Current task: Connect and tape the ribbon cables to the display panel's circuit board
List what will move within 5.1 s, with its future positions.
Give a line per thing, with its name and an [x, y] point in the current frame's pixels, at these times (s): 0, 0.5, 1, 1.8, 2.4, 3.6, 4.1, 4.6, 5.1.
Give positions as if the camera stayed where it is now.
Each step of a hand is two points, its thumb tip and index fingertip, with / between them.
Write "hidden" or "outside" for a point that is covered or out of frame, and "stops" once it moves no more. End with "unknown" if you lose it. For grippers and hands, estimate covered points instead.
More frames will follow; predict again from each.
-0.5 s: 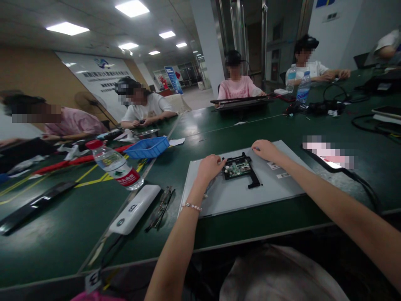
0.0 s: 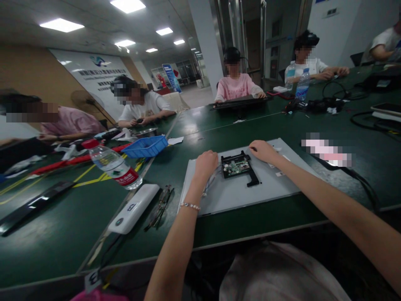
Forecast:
left hand: [217, 157]/[216, 161] [212, 159]/[213, 159] [216, 165]/[216, 164] [220, 161]/[222, 163] [218, 156]/[219, 162] [224, 160]/[221, 165] stops
right hand: [251, 149]/[249, 150] [251, 148]/[249, 149] [252, 149]/[249, 150] [253, 150]/[249, 150] [255, 150]/[250, 149] [252, 149]/[253, 151] [250, 148]/[247, 150] [241, 155]/[238, 158] [240, 154]/[238, 158]

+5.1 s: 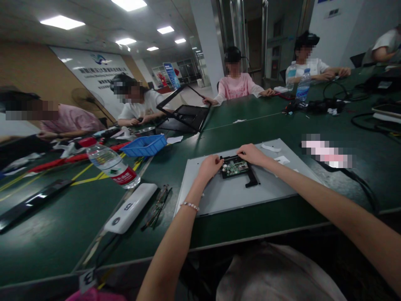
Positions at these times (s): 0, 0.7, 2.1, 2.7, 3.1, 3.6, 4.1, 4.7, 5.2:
white flat ribbon strip: [271, 148] [271, 148] [269, 149] [252, 172] [256, 173] [253, 173] [252, 173] [251, 167] [264, 147]
left hand: [223, 160]/[220, 165] [223, 160]/[220, 165] [219, 156]/[216, 162] [245, 168]/[249, 166] [246, 177]/[256, 175] [244, 179]/[256, 174] [237, 166]/[244, 159] [214, 157]/[215, 158] [222, 161]/[219, 164]
right hand: [239, 154]/[237, 159] [239, 154]/[236, 156] [275, 149]/[274, 148] [259, 169]/[255, 169] [261, 172]/[254, 171] [261, 176]/[259, 177] [256, 165]/[256, 166] [259, 164]/[255, 164] [270, 144]/[269, 145]

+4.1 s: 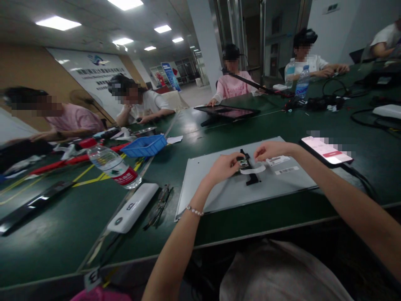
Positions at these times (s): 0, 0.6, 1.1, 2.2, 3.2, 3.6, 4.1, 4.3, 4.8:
white flat ribbon strip: [253, 171] [252, 165] [264, 145] hidden hidden hidden hidden hidden hidden
left hand: [237, 164]/[244, 158] [214, 156]/[216, 157] [222, 159]/[219, 162] [222, 160]/[219, 163] [222, 157]/[220, 163] [218, 158]/[219, 161] [210, 155]/[211, 158] [213, 159]/[212, 162] [208, 161]/[213, 159]
right hand: [256, 163]/[256, 164] [259, 162]/[255, 162] [269, 142]/[268, 143] [248, 144]/[243, 146] [253, 148]/[247, 148] stops

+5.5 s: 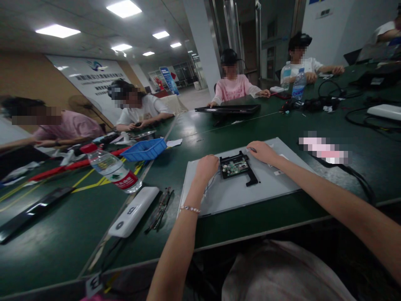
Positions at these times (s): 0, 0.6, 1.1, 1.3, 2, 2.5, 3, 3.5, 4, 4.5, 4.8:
left hand: [217, 162]/[217, 165] [224, 161]/[220, 165] [216, 159]/[216, 161] [221, 160]/[218, 165] [222, 161]/[219, 166] [222, 161]/[219, 166] [222, 162]/[220, 166] [223, 161]/[220, 165] [221, 158]/[219, 163] [229, 173]/[221, 151] [229, 176]/[222, 152]
right hand: [251, 150]/[246, 150] [252, 150]/[247, 150] [251, 150]/[247, 150] [251, 150]/[246, 150] [249, 148]/[248, 151] [236, 154]/[237, 157] [237, 154]/[235, 157] [238, 154]/[235, 156] [239, 151]/[235, 151] [242, 151]/[240, 152] [242, 151]/[241, 152]

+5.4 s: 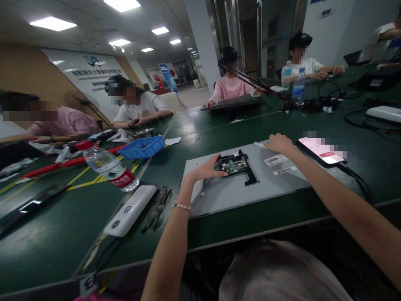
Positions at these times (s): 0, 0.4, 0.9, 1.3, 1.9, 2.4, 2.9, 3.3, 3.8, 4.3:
white flat ribbon strip: [262, 145] [258, 145] [250, 168] [254, 169] [254, 170] [255, 170] [251, 150] [259, 148] hidden hidden
left hand: [226, 175]/[221, 154] [226, 175]/[220, 151] [228, 159]/[226, 143] [247, 176]/[257, 168] [246, 177]/[258, 175] [246, 179]/[255, 168] [229, 156]/[230, 148] [211, 157]/[212, 155] [220, 158]/[218, 161] [218, 160]/[218, 164]
right hand: [265, 144]/[270, 141] [265, 145]/[263, 142] [256, 165]/[253, 163] [257, 171]/[254, 168] [256, 168]/[253, 169] [256, 168]/[252, 167] [256, 150]/[257, 152] [268, 149]/[270, 151] [244, 150]/[238, 146] [237, 153]/[233, 155]

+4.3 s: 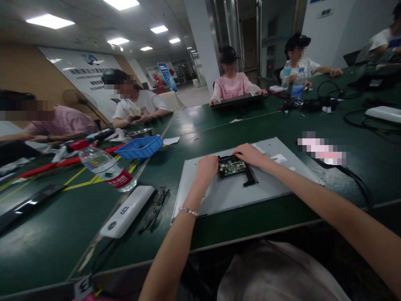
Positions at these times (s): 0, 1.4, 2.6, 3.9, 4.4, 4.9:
right hand: [236, 154]/[232, 155] [266, 150]/[263, 150] [252, 148]/[253, 150] [253, 148]/[252, 149] [251, 148]/[249, 148] [237, 153]/[235, 155]

